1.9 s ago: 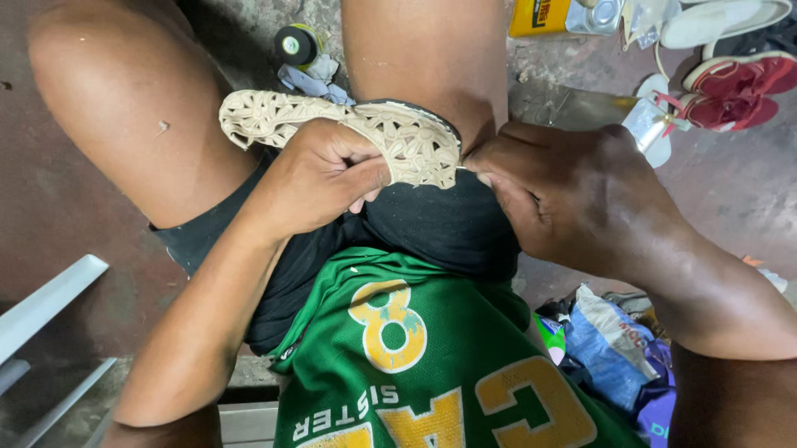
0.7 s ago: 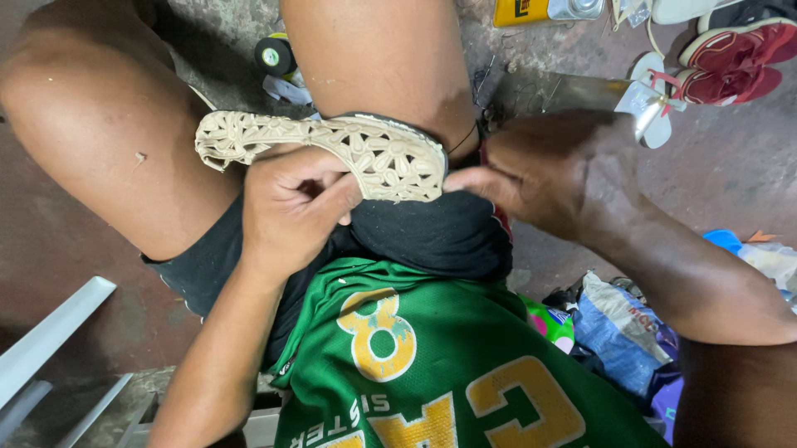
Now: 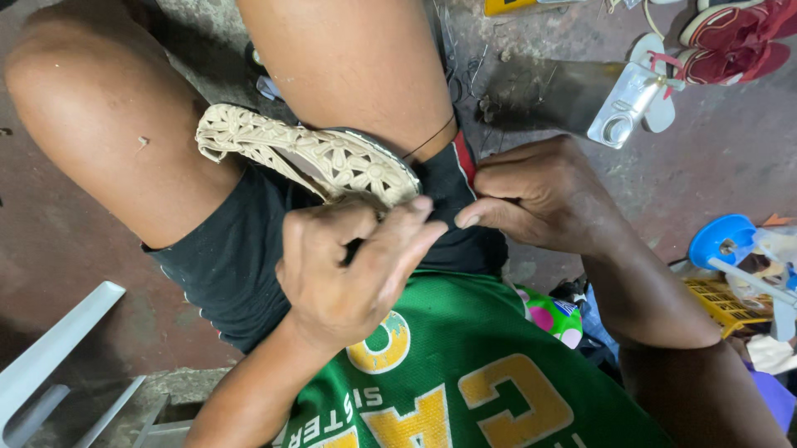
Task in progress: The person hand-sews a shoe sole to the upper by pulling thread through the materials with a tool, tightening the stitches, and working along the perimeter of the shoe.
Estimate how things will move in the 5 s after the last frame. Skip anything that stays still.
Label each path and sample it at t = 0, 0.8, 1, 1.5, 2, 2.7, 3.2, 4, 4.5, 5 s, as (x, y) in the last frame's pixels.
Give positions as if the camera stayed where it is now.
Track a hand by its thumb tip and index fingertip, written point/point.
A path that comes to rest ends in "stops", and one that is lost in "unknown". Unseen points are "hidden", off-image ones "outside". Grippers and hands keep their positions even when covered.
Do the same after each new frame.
beige cutout flat shoe with black sole: (314, 156) (314, 141) (323, 143) (326, 176) (335, 184) (303, 171) (300, 181) (291, 161) (316, 163) (321, 151)
stitching awl: hidden (447, 201) (489, 179) (444, 205) (435, 198) hidden hidden (444, 219) (457, 190) (464, 186)
black sewing thread: (430, 139) (378, 190) (380, 190) (310, 194) (334, 218) (416, 219) (449, 254) (367, 218) (284, 217) (221, 216)
left hand: (436, 222)/(411, 206) (340, 214)/(333, 165) (301, 209)/(293, 153) (224, 220)/(207, 161) (265, 229)/(258, 180) (458, 265)/(453, 139) (458, 261)/(436, 146) (332, 236)/(330, 203) (328, 214)/(322, 205) (343, 214)/(300, 223)
right hand: (459, 226)/(513, 198) (395, 228)/(420, 210) (432, 213)/(439, 197) (387, 230)/(392, 221) (387, 208)/(387, 198) (441, 218)/(447, 218) (745, 37)/(722, 32) (396, 243)/(402, 174) (416, 216)/(424, 163) (414, 201)/(424, 151)

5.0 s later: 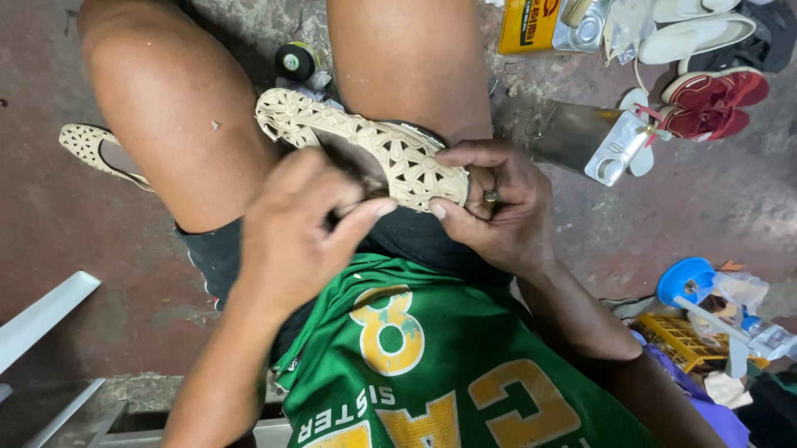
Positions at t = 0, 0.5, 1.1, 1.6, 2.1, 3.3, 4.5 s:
beige cutout flat shoe with black sole: (365, 148) (369, 161) (369, 156) (360, 155) (361, 161) (360, 172) (347, 200)
stitching awl: (491, 197) (496, 186) (501, 186) (483, 197) (529, 220) hidden (462, 203)
black sewing thread: (258, 199) (200, 193) (392, 186) (339, 203) (343, 192) (466, 186) (483, 168)
left hand: (380, 209)/(339, 213) (72, 234)/(77, 232) (383, 185)/(371, 176) (376, 193)/(336, 210) (372, 183)/(338, 197) (383, 214)/(359, 209) (330, 266)/(363, 205)
right hand: (441, 206)/(458, 160) (456, 205)/(472, 159) (461, 201)/(476, 154) (441, 216)/(452, 151) (451, 253)/(477, 146) (532, 195)/(505, 216) (482, 214)/(454, 201)

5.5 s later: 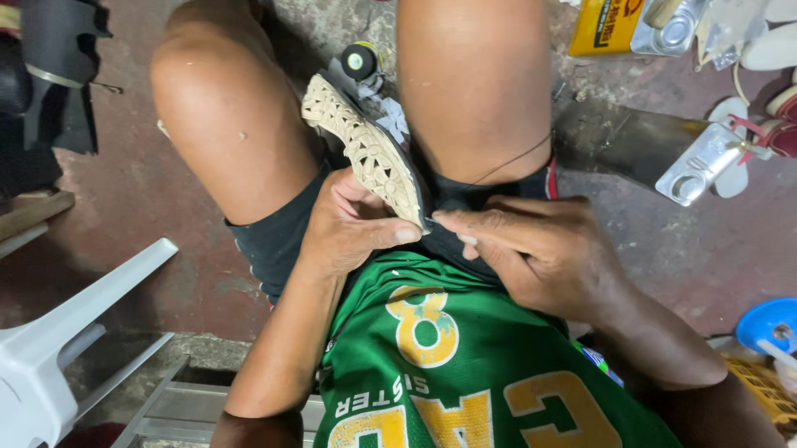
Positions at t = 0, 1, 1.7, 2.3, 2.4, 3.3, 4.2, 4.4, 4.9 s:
beige cutout flat shoe with black sole: (371, 152) (374, 149) (374, 146) (378, 144) (382, 144) (415, 128) (451, 126) (433, 135) (387, 156)
stitching awl: (451, 229) (482, 210) (488, 212) (525, 213) (529, 210) (557, 184) hidden hidden (572, 217)
black sewing thread: (511, 162) (511, 162) hidden hidden hidden (343, 173) hidden hidden hidden
left hand: (414, 236)/(411, 198) (461, 221)/(451, 197) (468, 217)/(451, 189) (468, 213)/(451, 191) (469, 215)/(454, 192) (280, 178)/(302, 181) (379, 192)/(393, 194) (432, 173)/(438, 157) (431, 187)/(415, 210)
right hand: (476, 235)/(446, 213) (521, 238)/(477, 208) (512, 215)/(492, 205) (499, 210)/(494, 201) (502, 221)/(488, 210) (553, 188)/(546, 183) (584, 173)/(567, 159) (578, 187)/(563, 173) (546, 214)/(526, 197)

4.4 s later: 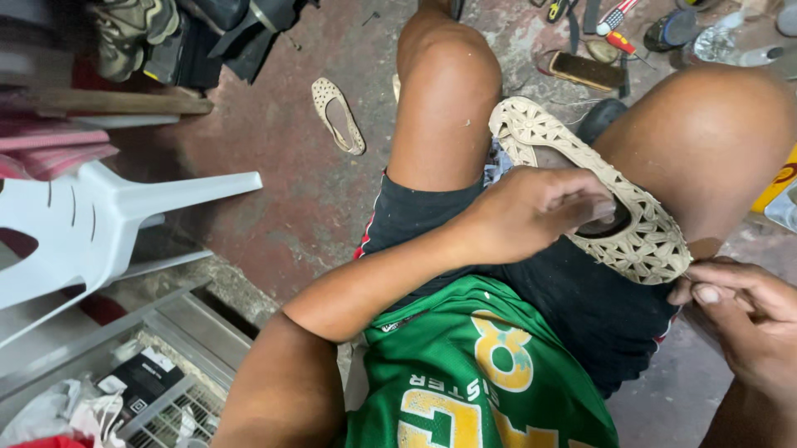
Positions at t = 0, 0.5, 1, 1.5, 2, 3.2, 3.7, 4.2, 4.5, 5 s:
beige cutout flat shoe with black sole: (592, 189) (554, 185) (552, 185) (545, 184) (545, 183) (615, 179) (598, 188) (606, 188) (560, 188) (633, 186)
stitching awl: hidden (706, 317) (659, 284) (641, 281) hidden hidden hidden (623, 300) (640, 303) (644, 305)
black sewing thread: hidden hidden hidden hidden hidden hidden hidden (622, 293) (653, 306) (639, 291)
left hand: (596, 216)/(604, 207) (578, 229)/(550, 241) (567, 239)/(538, 249) (564, 241)/(533, 251) (551, 235)/(531, 244) (613, 257)/(600, 216) (637, 305)/(652, 291) (607, 286)/(617, 271) (610, 297)/(615, 282) (646, 284)/(705, 258)
right hand: (697, 299)/(689, 280) (678, 303)/(666, 279) (672, 308)/(662, 279) (649, 299)/(650, 278) (653, 304)/(657, 283) (677, 298)/(725, 327) (620, 325)/(662, 333) (568, 294)/(601, 294) (580, 286)/(611, 293) (589, 299)/(616, 287)

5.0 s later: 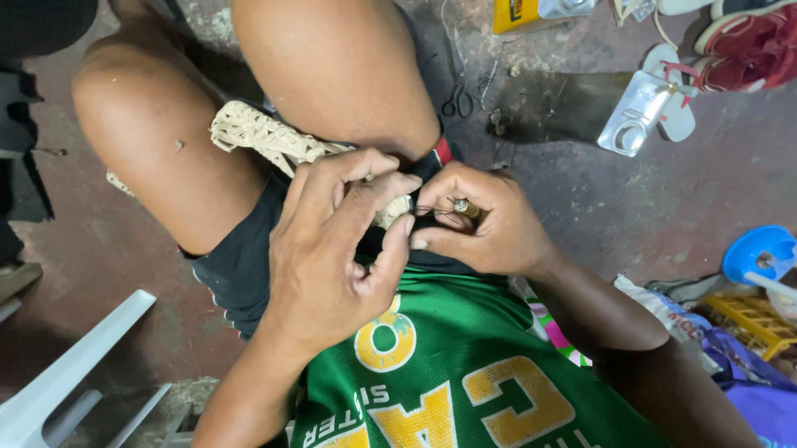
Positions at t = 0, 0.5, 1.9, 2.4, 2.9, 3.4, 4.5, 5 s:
beige cutout flat shoe with black sole: (309, 153) (298, 153) (310, 167) (312, 175) (302, 184) (312, 164) (342, 173) (357, 187)
stitching awl: (463, 208) (465, 209) (474, 207) (485, 239) hidden hidden (474, 203) (493, 200)
black sewing thread: (431, 212) (425, 206) (416, 231) (408, 250) (441, 273) (439, 257) (460, 183) (216, 207)
left hand: (407, 215)/(412, 170) (416, 204)/(411, 189) (396, 251)/(404, 193) (437, 273)/(434, 178) (438, 271)/(412, 162) (437, 259)/(427, 165) (359, 217)/(350, 204) (189, 216)/(184, 231)
right hand: (420, 237)/(432, 210) (429, 218)/(435, 213) (435, 220)/(439, 216) (436, 251)/(440, 237) (736, 56)/(725, 55) (464, 234)/(448, 203) (428, 219)/(432, 157) (452, 217)/(455, 160)

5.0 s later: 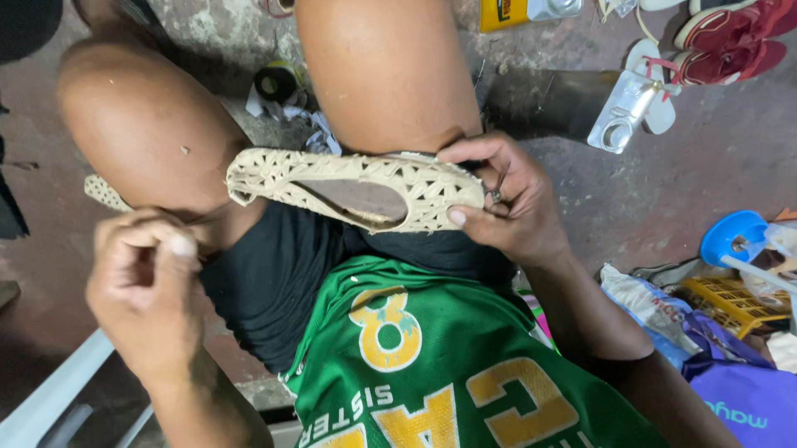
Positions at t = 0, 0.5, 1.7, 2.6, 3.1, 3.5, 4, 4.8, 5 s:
beige cutout flat shoe with black sole: (356, 189) (360, 184) (340, 197) (343, 198) (342, 202) (346, 210) (352, 210) (340, 197) (341, 196)
stitching awl: (496, 195) (495, 197) (521, 249) (453, 229) (508, 218) (505, 188) (494, 185) (399, 242) (362, 266)
black sewing thread: (212, 219) (390, 204) (487, 240) (447, 222) (451, 238) (480, 235) (459, 163) (330, 268) (330, 268)
left hand: (185, 230)/(180, 246) (388, 214)/(378, 199) (361, 229)/(336, 239) (321, 214)/(317, 240) (351, 225)/(349, 211) (366, 239)/(345, 240) (357, 227)/(348, 226) (303, 265)/(347, 175) (308, 266)/(351, 187)
right hand: (454, 215)/(455, 157) (452, 215)/(452, 157) (478, 287)/(481, 166) (401, 256)/(410, 204) (462, 244)/(471, 240) (496, 224)/(485, 228) (474, 201)/(476, 221) (426, 249)/(406, 226) (385, 276)/(359, 252)

